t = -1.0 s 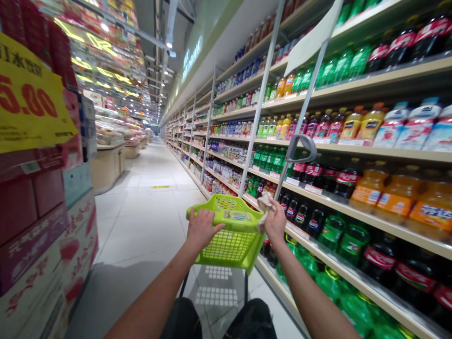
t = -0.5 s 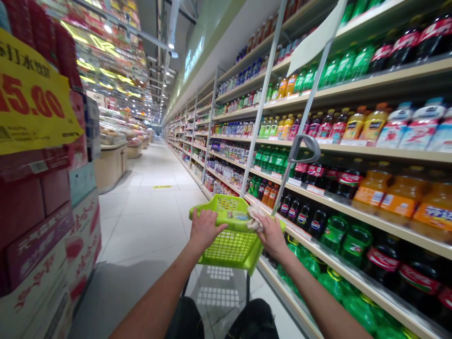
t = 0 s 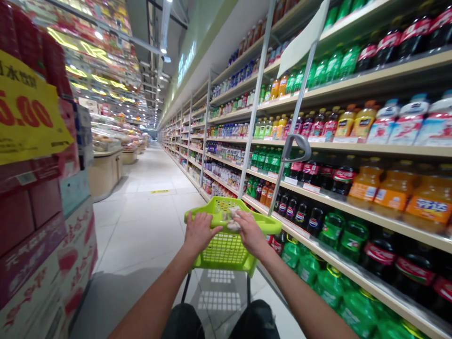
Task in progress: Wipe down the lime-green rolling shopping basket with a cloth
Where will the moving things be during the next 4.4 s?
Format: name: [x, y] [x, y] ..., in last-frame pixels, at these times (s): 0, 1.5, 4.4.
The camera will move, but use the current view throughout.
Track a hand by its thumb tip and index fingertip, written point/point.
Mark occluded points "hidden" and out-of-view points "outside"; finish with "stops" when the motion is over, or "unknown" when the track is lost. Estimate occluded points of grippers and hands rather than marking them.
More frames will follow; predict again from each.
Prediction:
off-white cloth: [232, 219] [222, 218] [219, 201]
left hand: [221, 225]/[212, 222] [221, 225]/[212, 222] [219, 204]/[219, 203]
right hand: [243, 228]/[234, 220] [226, 224]/[220, 217] unknown

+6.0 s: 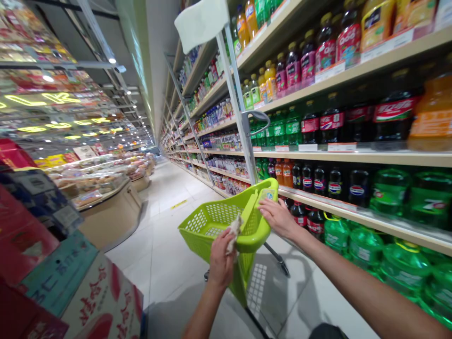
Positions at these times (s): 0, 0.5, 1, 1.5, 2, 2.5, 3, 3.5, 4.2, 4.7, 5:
lime-green rolling shopping basket: [230, 231] [232, 242] [235, 243] [239, 245] [237, 246] [235, 239] [235, 239] [227, 240] [231, 242] stops
off-white cloth: [234, 231] [230, 238] [214, 251] [195, 266] [205, 259] [251, 269] [262, 230] [259, 228] [247, 259] [259, 267] [301, 199]
left hand: [233, 249]/[237, 238] [234, 245]/[237, 234] [216, 259]/[220, 247] [195, 278]/[200, 262] [207, 265]/[208, 254] [242, 273]/[241, 267] [237, 252]/[239, 247] [225, 261]/[223, 243] [248, 249]/[254, 248] [253, 254]/[255, 251] [229, 256]/[225, 242]
right hand: [262, 213]/[255, 214] [275, 219]/[270, 218] [284, 214]/[284, 219] [270, 232]/[269, 228] [267, 234]/[263, 227] [263, 260]/[257, 255] [273, 240]/[263, 224] [263, 237]/[249, 230] [255, 287]/[242, 260] [270, 265]/[255, 246] [305, 205]/[296, 191]

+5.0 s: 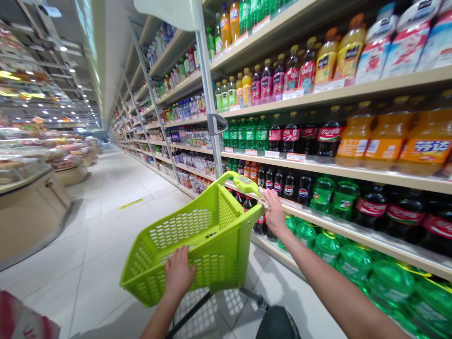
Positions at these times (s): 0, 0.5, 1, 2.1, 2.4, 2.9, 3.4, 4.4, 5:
off-white cloth: [264, 198] [249, 205] [254, 216] [260, 196] [221, 238] [229, 232] [233, 229] [254, 210] [228, 232]
left hand: [191, 258]/[187, 243] [189, 265]/[185, 248] [191, 267]/[188, 247] [194, 269]/[193, 247] [196, 271]/[195, 248] [198, 272]/[197, 248] [198, 272]/[198, 249] [198, 271]/[197, 249] [203, 258]/[200, 242]
right hand: [267, 203]/[261, 191] [251, 218]/[244, 209] [256, 229]/[248, 220] [265, 203]/[256, 198] [224, 240]/[218, 237] [234, 233]/[226, 229] [236, 232]/[228, 227] [253, 214]/[245, 209] [238, 233]/[227, 220]

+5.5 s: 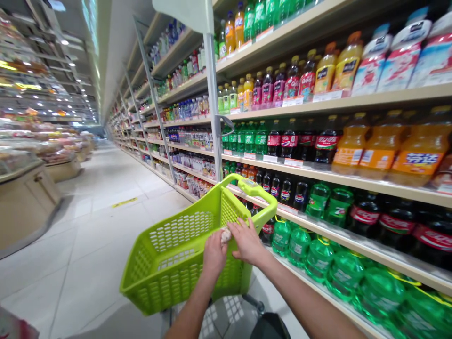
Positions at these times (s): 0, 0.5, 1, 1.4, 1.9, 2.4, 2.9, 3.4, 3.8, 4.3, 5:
lime-green rolling shopping basket: [196, 247] [194, 247] [199, 250] [204, 247] [200, 249] [201, 248] [201, 248] [202, 247] [202, 249] stops
off-white cloth: [225, 235] [204, 251] [171, 266] [114, 296] [132, 285] [129, 286] [142, 281] [147, 278] [189, 257] [200, 254] [142, 280]
left hand: [223, 244]/[224, 233] [195, 260]/[200, 247] [168, 278]/[174, 261] [122, 299]/[125, 282] [135, 292]/[141, 273] [131, 292]/[133, 275] [143, 287]/[145, 272] [148, 285]/[150, 270] [183, 269]/[188, 255] [191, 267]/[197, 251] [144, 289]/[149, 272]
right hand: [232, 252]/[227, 224] [225, 252]/[222, 231] [220, 253]/[218, 238] [218, 257]/[215, 239] stops

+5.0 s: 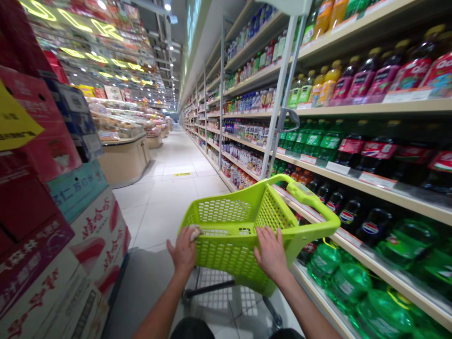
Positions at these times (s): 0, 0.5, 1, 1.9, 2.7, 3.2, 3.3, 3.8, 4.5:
off-white cloth: [194, 233] [187, 232] [208, 233] [230, 237] [244, 237] [298, 218] [273, 228] [283, 223] [274, 257]
left hand: [194, 240]/[199, 230] [188, 242]/[193, 231] [202, 243]/[210, 231] [220, 243]/[228, 233] [242, 226]/[250, 226] [219, 238]/[220, 231] [219, 237]/[220, 231] [222, 236]/[223, 231] [224, 237]/[226, 231]
right hand: [256, 245]/[255, 228] [257, 244]/[257, 228] [258, 245]/[257, 228] [256, 245]/[255, 228] [243, 248]/[242, 223] [296, 225]/[291, 215] [272, 235]/[266, 225] [279, 229]/[273, 220] [282, 262]/[270, 251]

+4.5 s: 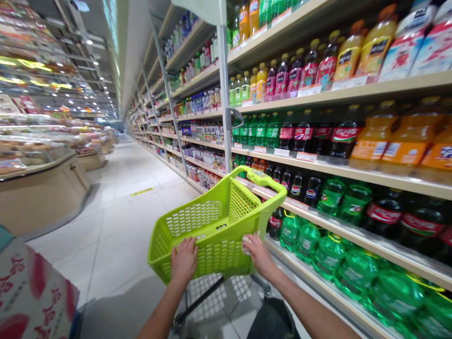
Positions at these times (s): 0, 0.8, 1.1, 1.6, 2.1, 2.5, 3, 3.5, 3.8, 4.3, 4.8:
off-white cloth: [246, 246] [233, 259] [229, 267] [231, 257] [225, 255] [263, 203] [245, 216] [215, 234] [193, 273] [174, 273] [199, 250]
left hand: [195, 247]/[198, 239] [229, 253]/[231, 250] [230, 255]/[230, 253] [224, 264]/[221, 259] [230, 272]/[235, 264] [187, 259]/[187, 244] [175, 267]/[178, 246] [155, 280]/[161, 255] [148, 285]/[152, 254] [146, 287]/[153, 255] [165, 274]/[173, 249]
right hand: [254, 248]/[242, 242] [244, 265]/[237, 259] [241, 289]/[227, 266] [240, 251]/[238, 245] [229, 263]/[225, 251] [265, 219]/[258, 209] [252, 237]/[241, 228] [226, 250]/[213, 245] [195, 281]/[184, 280] [179, 286]/[170, 285] [206, 266]/[195, 263]

